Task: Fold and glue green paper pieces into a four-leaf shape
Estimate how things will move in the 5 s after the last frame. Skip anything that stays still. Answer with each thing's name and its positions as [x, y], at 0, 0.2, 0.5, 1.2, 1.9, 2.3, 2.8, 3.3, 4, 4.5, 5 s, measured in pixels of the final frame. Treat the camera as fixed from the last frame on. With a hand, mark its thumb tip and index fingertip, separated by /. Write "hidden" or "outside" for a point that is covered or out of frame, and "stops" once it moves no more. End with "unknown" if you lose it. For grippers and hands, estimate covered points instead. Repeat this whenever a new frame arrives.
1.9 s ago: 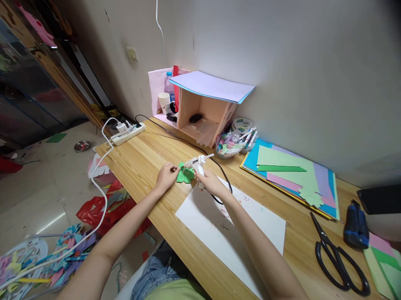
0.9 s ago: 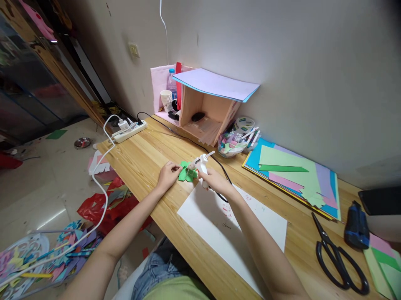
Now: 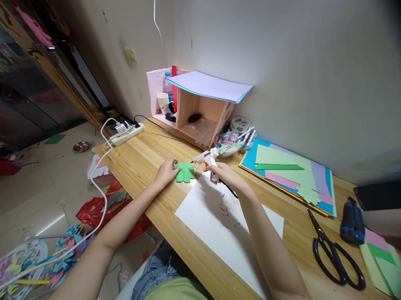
white hot glue gun: [208, 158] [211, 156] [212, 156] [207, 161] [199, 163] [197, 163] [198, 164] [200, 165] [207, 162] [212, 158] [213, 158]
left hand: [181, 169]/[180, 163] [178, 167]/[176, 160] [173, 170]/[170, 167] [183, 174]/[182, 173] [179, 167]/[179, 169] [178, 167]/[179, 169] [178, 168]/[180, 170] [180, 169]/[181, 171] [185, 171]/[180, 168] [180, 172]/[178, 175] [189, 169]/[188, 168]
right hand: [209, 167]/[206, 172] [211, 167]/[209, 171] [212, 167]/[210, 171] [205, 172]/[207, 177] [197, 175]/[197, 179] [196, 175]/[197, 179] [196, 176]/[199, 182] [199, 176]/[202, 182] [206, 173]/[206, 177] [211, 169]/[210, 174] [212, 168]/[210, 174]

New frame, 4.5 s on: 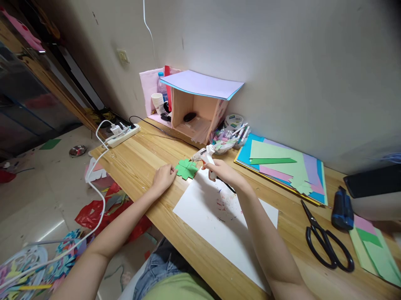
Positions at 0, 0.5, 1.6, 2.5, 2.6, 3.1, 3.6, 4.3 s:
green paper clover: [186, 169] [188, 170] [189, 171] [191, 171] [191, 171] [190, 171] [180, 162] [185, 144]
white hot glue gun: [206, 155] [207, 155] [199, 160] [203, 161] [204, 161] [215, 150] [215, 144] [230, 144]
left hand: [176, 171]/[174, 173] [185, 167]/[184, 167] [183, 167]/[181, 171] [186, 167]/[183, 169] [187, 167]/[183, 168] [187, 168]/[182, 161] [177, 161]/[175, 161] [182, 146]/[181, 145]
right hand: [205, 166]/[205, 171] [207, 165]/[205, 170] [197, 170]/[201, 176] [202, 170]/[203, 176] [204, 170]/[204, 176] [215, 160]/[214, 164] [211, 154]/[212, 160] [229, 155]/[222, 160]

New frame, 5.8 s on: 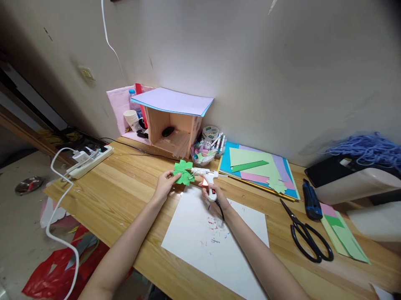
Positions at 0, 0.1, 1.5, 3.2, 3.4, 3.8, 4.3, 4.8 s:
green paper clover: [184, 172] [185, 173] [181, 170] [181, 172] [181, 172] [180, 172] [175, 167] [175, 181]
left hand: [182, 174]/[180, 173] [183, 175]/[181, 173] [178, 171]/[176, 170] [179, 173]/[178, 173] [179, 173]/[178, 172] [179, 173]/[177, 172] [173, 170]/[173, 168] [167, 179]/[170, 174]

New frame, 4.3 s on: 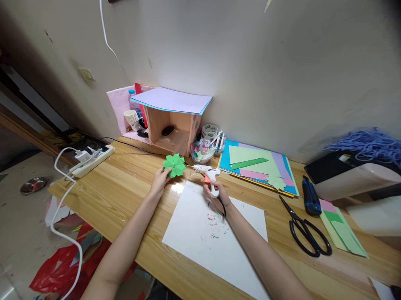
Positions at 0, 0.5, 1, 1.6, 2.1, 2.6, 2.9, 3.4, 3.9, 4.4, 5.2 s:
green paper clover: [175, 165] [175, 178] [176, 182] [174, 174] [174, 173] [161, 169] [148, 165] [143, 181] stops
white hot glue gun: [209, 173] [210, 172] [208, 173] [201, 179] [202, 177] [204, 175] [192, 172] [183, 166] [184, 166] [182, 170] [189, 162]
left hand: [173, 168]/[173, 166] [167, 177]/[170, 172] [174, 176]/[172, 168] [171, 170]/[168, 164] [170, 169]/[167, 163] [157, 166]/[157, 162] [145, 163]/[146, 159] [141, 174]/[132, 167] [178, 176]/[178, 179] [180, 182]/[179, 185] [174, 173]/[172, 170]
right hand: [211, 180]/[202, 182] [213, 180]/[204, 181] [211, 181]/[202, 183] [202, 187]/[194, 190] [204, 186]/[195, 188] [206, 183]/[196, 185] [189, 186]/[185, 179] [185, 182]/[183, 168] [190, 181]/[189, 162] [193, 179]/[189, 163] [188, 177]/[186, 174]

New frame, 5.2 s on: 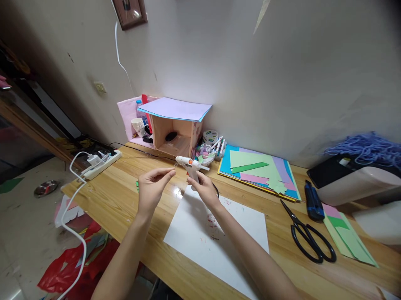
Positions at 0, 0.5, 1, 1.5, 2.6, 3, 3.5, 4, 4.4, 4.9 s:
white hot glue gun: [190, 165] [191, 162] [190, 162] [191, 162] [197, 161] [195, 161] [196, 159] stops
left hand: [175, 173]/[174, 171] [188, 169]/[186, 162] [193, 167]/[194, 167] [196, 170]/[196, 165] [195, 170]/[193, 172] [211, 173]/[210, 173] [192, 167]/[193, 154] [211, 191]/[207, 166] [203, 195]/[204, 175] [177, 163]/[177, 165]
right hand: [189, 178]/[187, 176] [191, 176]/[187, 172] [190, 177]/[186, 172] [189, 177]/[185, 170] [194, 175]/[192, 168] [193, 178]/[189, 173] [195, 173]/[191, 166] [197, 173]/[194, 162] [199, 173]/[193, 168] [199, 172]/[195, 172]

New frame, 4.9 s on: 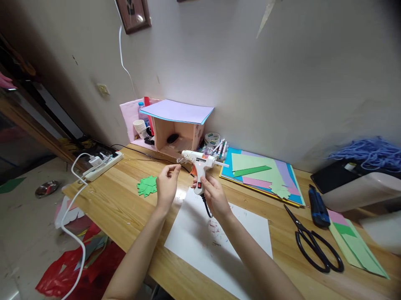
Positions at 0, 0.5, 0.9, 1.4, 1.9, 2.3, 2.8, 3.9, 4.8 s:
left hand: [179, 166]/[179, 168] [164, 165]/[166, 163] [181, 164]/[178, 162] [177, 164]/[178, 163] [182, 164]/[178, 160] [180, 162]/[180, 162] [179, 163]/[180, 164] [186, 168]/[189, 169] [201, 175]/[207, 170]

